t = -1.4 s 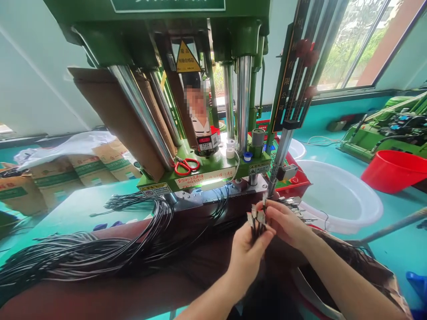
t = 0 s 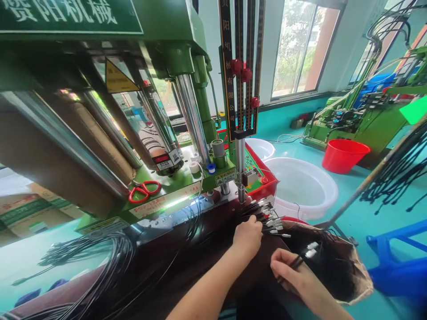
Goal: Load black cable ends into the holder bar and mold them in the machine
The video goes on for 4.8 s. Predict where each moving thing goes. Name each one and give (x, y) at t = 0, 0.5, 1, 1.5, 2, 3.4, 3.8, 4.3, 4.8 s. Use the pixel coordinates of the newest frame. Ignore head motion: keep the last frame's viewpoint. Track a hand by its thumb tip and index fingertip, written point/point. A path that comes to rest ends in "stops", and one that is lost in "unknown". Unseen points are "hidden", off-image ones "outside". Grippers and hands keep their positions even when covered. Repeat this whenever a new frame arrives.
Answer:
bunch of black cables with silver plugs: (251, 219) (224, 220) (232, 267) (215, 253) (205, 263) (225, 257) (212, 247) (222, 251) (203, 248)
metal holder bar: hidden hidden hidden hidden (215, 220) (225, 231) (232, 225) (227, 231) (227, 228)
few black cables with silver plugs: (296, 263) (259, 221) hidden hidden hidden hidden hidden hidden hidden
left hand: (261, 234)/(260, 232) (240, 230)/(242, 237) (241, 262)/(251, 282) (222, 249)/(231, 255) (214, 255)/(215, 264) (239, 256)/(233, 263) (219, 242)/(222, 242) (235, 250)/(229, 261) (211, 242)/(214, 244)
right hand: (270, 260)/(276, 271) (259, 226)/(268, 233) (218, 248)/(205, 241) (216, 217)/(210, 210) (230, 225)/(227, 227) (237, 247)/(231, 237) (243, 242)/(239, 231) (240, 247)/(235, 235) (241, 245)/(237, 232)

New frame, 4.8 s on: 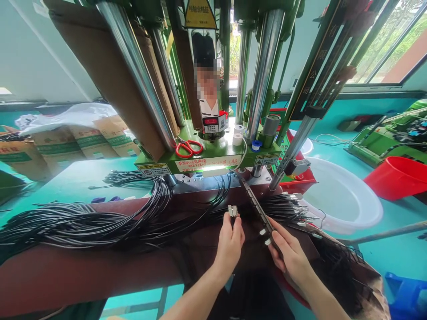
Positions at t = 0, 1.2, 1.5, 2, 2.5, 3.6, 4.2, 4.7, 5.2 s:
bunch of black cables with silver plugs: (233, 218) (243, 226) (235, 220) (237, 223) (215, 217) (230, 227) (235, 226) (237, 233) (225, 233)
metal holder bar: (258, 209) (252, 217) (255, 214) (250, 217) (251, 218) (244, 223) (243, 222) (240, 224) (229, 223)
left hand: (243, 216)/(243, 218) (252, 225)/(250, 238) (241, 216)/(242, 230) (244, 221)/(242, 238) (220, 212)/(225, 215) (230, 217)/(228, 231) (226, 219)/(219, 237) (225, 218)/(218, 238) (209, 232)/(202, 246)
right hand: (271, 230)/(265, 216) (266, 236)/(258, 220) (270, 233)/(261, 220) (267, 236)/(257, 222) (268, 235)/(259, 221) (263, 240)/(252, 227) (264, 236)/(254, 226) (260, 241)/(250, 227) (252, 224)/(246, 225)

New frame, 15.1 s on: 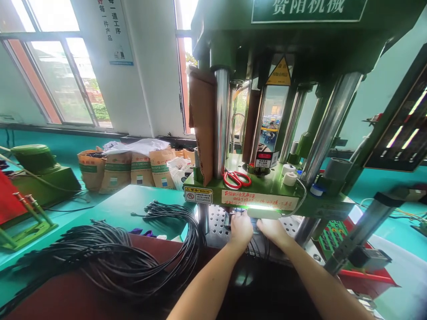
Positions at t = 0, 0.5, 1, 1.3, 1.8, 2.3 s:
left hand: (247, 220)/(249, 216) (247, 217)/(249, 218) (249, 217)/(249, 217) (250, 215)/(250, 215) (255, 226)/(253, 214) (256, 222)/(254, 215)
right hand: (259, 218)/(256, 216) (248, 216)/(250, 215) (243, 214)/(244, 209) (246, 212)/(247, 207) (256, 222)/(255, 223) (255, 220)/(252, 221)

